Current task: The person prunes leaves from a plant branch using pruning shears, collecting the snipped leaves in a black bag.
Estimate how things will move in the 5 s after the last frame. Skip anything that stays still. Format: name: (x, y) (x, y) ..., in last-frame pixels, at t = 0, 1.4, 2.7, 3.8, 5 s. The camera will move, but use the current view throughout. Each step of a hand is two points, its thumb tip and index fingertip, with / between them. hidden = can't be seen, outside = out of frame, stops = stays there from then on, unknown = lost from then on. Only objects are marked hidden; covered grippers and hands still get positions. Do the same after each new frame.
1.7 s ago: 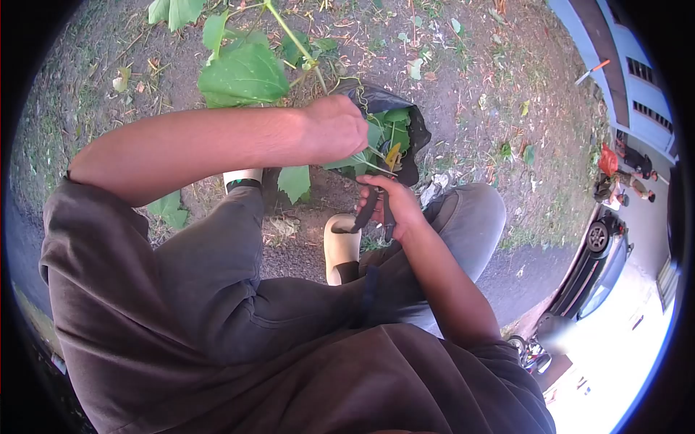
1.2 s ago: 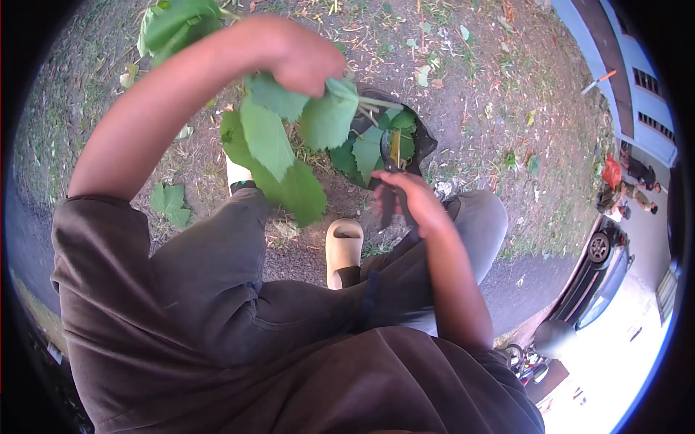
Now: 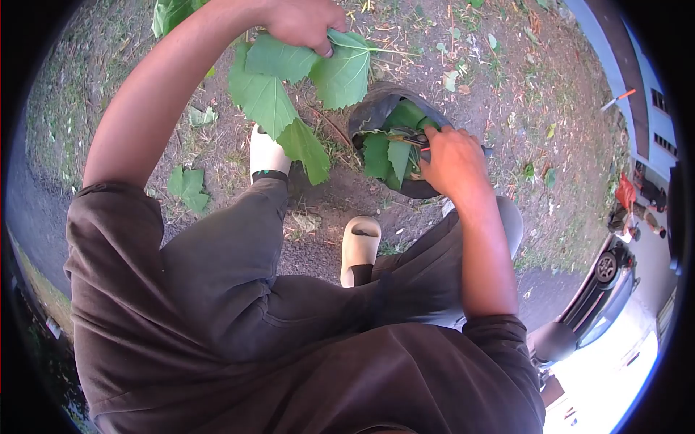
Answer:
long leafy vine branch: (277, 49) (295, 54) (294, 55) (298, 58) (304, 54)
left hand: (323, 57)/(311, 50) (345, 69)/(329, 50) (345, 65)/(327, 48) (348, 69)/(326, 52) (353, 68)/(333, 52)
right hand: (428, 159)/(432, 133) (437, 162)/(441, 144) (424, 160)/(423, 140) (428, 161)/(431, 151) (416, 164)/(418, 146)

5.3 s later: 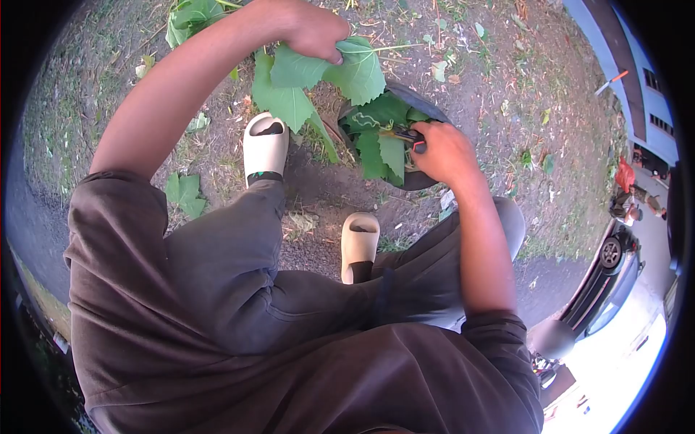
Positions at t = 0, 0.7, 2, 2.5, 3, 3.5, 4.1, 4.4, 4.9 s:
black pruning shears: (414, 139) (423, 144) (406, 142) (423, 139) (434, 152) (434, 158) (381, 207) (387, 194) (393, 186)
long leafy vine branch: (287, 52) (293, 54) (292, 53) (287, 56) (300, 58) (289, 63) (281, 86) (289, 81) (267, 76)
left hand: (336, 60)/(318, 48) (342, 63)/(323, 49) (342, 62)/(324, 48) (337, 63)/(318, 50) (354, 80)/(337, 56) (368, 65)/(346, 48) (356, 116)/(336, 117) (376, 121)/(355, 115) (371, 159)/(356, 153)
right hand: (417, 148)/(417, 132) (431, 158)/(436, 139) (417, 153)/(420, 142) (427, 153)/(435, 135) (434, 165)/(444, 155) (437, 162)/(412, 151) (375, 223)/(361, 199) (367, 210)/(379, 178) (375, 193)/(376, 181)

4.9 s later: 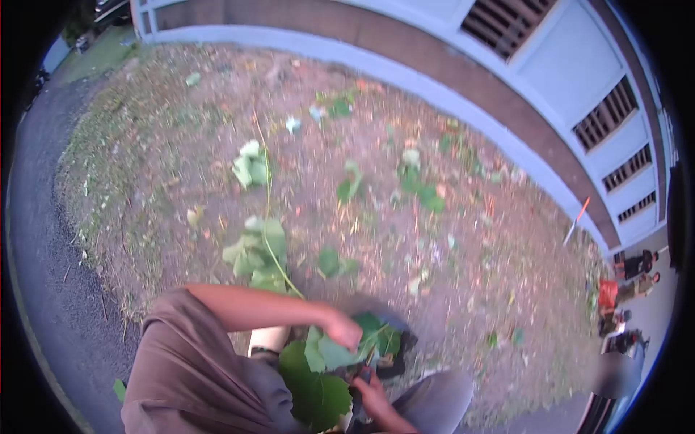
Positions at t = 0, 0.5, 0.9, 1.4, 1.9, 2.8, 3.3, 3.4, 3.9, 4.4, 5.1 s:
black pruning shears: (366, 374) (362, 383) (364, 382) (359, 377) (354, 380) (359, 387) (370, 387) (369, 389) (370, 375) (371, 383) (387, 343)
long leafy vine branch: (291, 284) (290, 270) (291, 279) (294, 274) (313, 252) (295, 278) (302, 291) (307, 291) (303, 281) (285, 270) (322, 265)
left hand: (352, 355)/(342, 350) (352, 349)/(341, 342) (353, 344)/(347, 341) (347, 343)/(333, 334) (334, 345)/(328, 345) (367, 329)/(364, 323) (362, 346)/(352, 342) (365, 344)/(352, 337) (338, 332)/(350, 325) (335, 319)/(340, 316) (349, 300)/(339, 293)
right hand: (352, 378)/(354, 370) (354, 369)/(345, 371) (363, 364)/(358, 369) (349, 376)/(348, 366) (344, 382)/(347, 373) (347, 389)/(347, 381) (361, 376)/(359, 369) (362, 374)/(360, 372) (366, 370)/(356, 368) (374, 374)/(359, 376) (390, 359)/(400, 350)

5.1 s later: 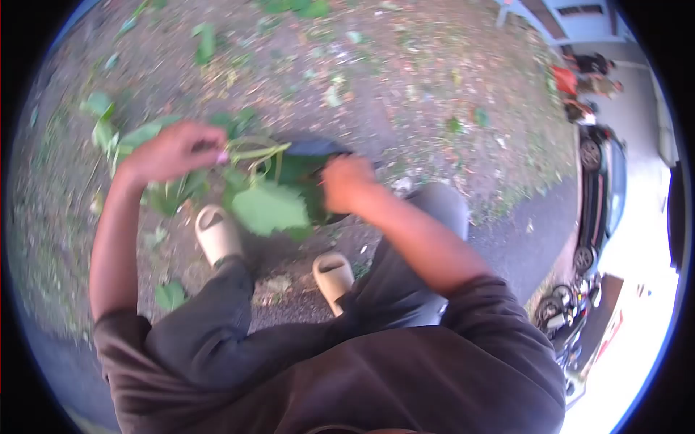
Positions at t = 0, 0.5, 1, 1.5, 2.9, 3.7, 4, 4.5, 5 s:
black pruning shears: (323, 176) (351, 193) (321, 184) (327, 189) (331, 172) (335, 190) (326, 194) (332, 188) (340, 178)
long leafy vine branch: (168, 146) (154, 164) (189, 160) (207, 149) (206, 162) (203, 164) (216, 157) (196, 155) (188, 155)
large grape leaf with long stalk: hidden hidden (284, 232) (278, 240) (291, 241) (294, 236) stops
left hand: (224, 158)/(213, 158) (232, 165)/(225, 163) (280, 182)/(272, 174) (284, 184)/(281, 174) (281, 181)/(278, 173) (281, 179)/(281, 175) (293, 184)/(292, 174) (266, 170)/(269, 161) (261, 160)/(263, 151)
right hand: (336, 194)/(343, 177) (362, 214)/(361, 182) (339, 203)/(334, 154) (345, 207)/(338, 169) (342, 188)/(348, 173) (352, 208)/(352, 179) (342, 212)/(342, 188) (350, 202)/(352, 188) (355, 194)/(357, 180)

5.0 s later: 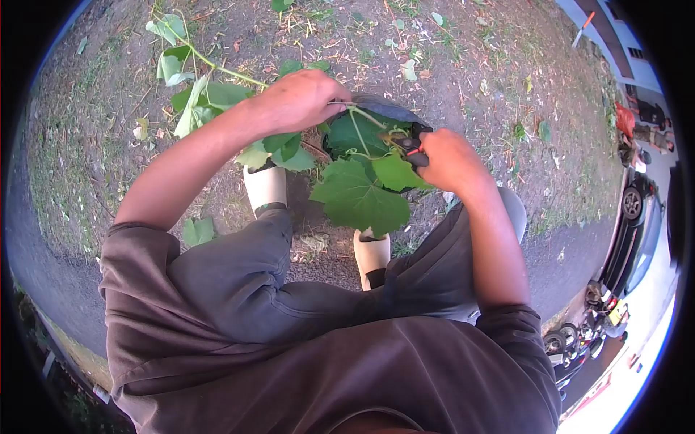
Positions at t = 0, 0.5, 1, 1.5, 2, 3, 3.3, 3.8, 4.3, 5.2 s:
black pruning shears: (413, 149) (433, 166) (406, 166) (432, 161) (410, 153) (391, 155) (398, 149) (397, 147) (388, 152) (413, 162)
long leafy vine branch: (261, 87) (242, 83) (256, 78) (238, 76) (259, 96) (260, 117) (257, 109) (258, 118) (256, 97) (210, 72)
large grape leaf with long stalk: (356, 197) (363, 197) (358, 193) (340, 198) stops
left hand: (341, 109)/(343, 101) (303, 84)/(307, 80) (326, 72)/(331, 66) (305, 66)/(307, 60) (353, 111)/(354, 104) (361, 130)/(341, 133) (358, 128)/(339, 129) (363, 128)/(342, 130) (360, 128)/(339, 125) (272, 72)/(259, 72)
right hand: (425, 168)/(429, 155) (441, 190)/(446, 176) (397, 181)/(404, 166) (438, 185)/(439, 171) (415, 182)/(423, 158) (404, 178)/(411, 164) (410, 173)/(416, 159) (404, 167)/(415, 145) (397, 172)/(403, 137) (426, 185)/(426, 136)

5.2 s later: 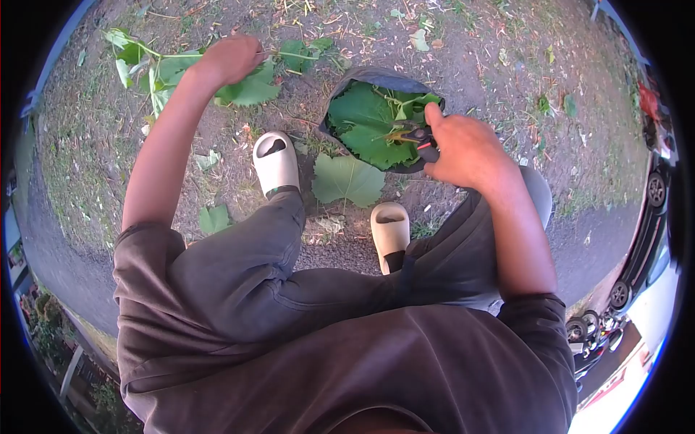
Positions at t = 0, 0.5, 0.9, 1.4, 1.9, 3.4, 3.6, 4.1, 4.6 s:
black pruning shears: (422, 139) (450, 131) (432, 149) (432, 149) (427, 147) (425, 152) (427, 149) (408, 135) (417, 148)
long leafy vine branch: (201, 65) (211, 102) stops
large grape leaf with long stalk: (347, 180) (347, 180) (358, 182) (346, 173) (308, 125) (298, 98) (283, 84) (324, 69) (351, 125)
left hand: (265, 56)/(253, 56) (301, 187)/(299, 179) (332, 189)/(338, 188) (315, 178)/(323, 175) (296, 129)/(306, 118) (278, 116)/(284, 104) (268, 100)/(273, 86) (316, 68)/(314, 71) (357, 120)/(350, 115)
right hand: (438, 165)/(436, 109) (463, 164)/(467, 120) (445, 177)/(444, 131) (442, 180)/(442, 136) (438, 176)/(435, 134) (435, 178)/(438, 144) (436, 180)/(436, 143) (392, 136)/(403, 122) (401, 149)/(402, 154)

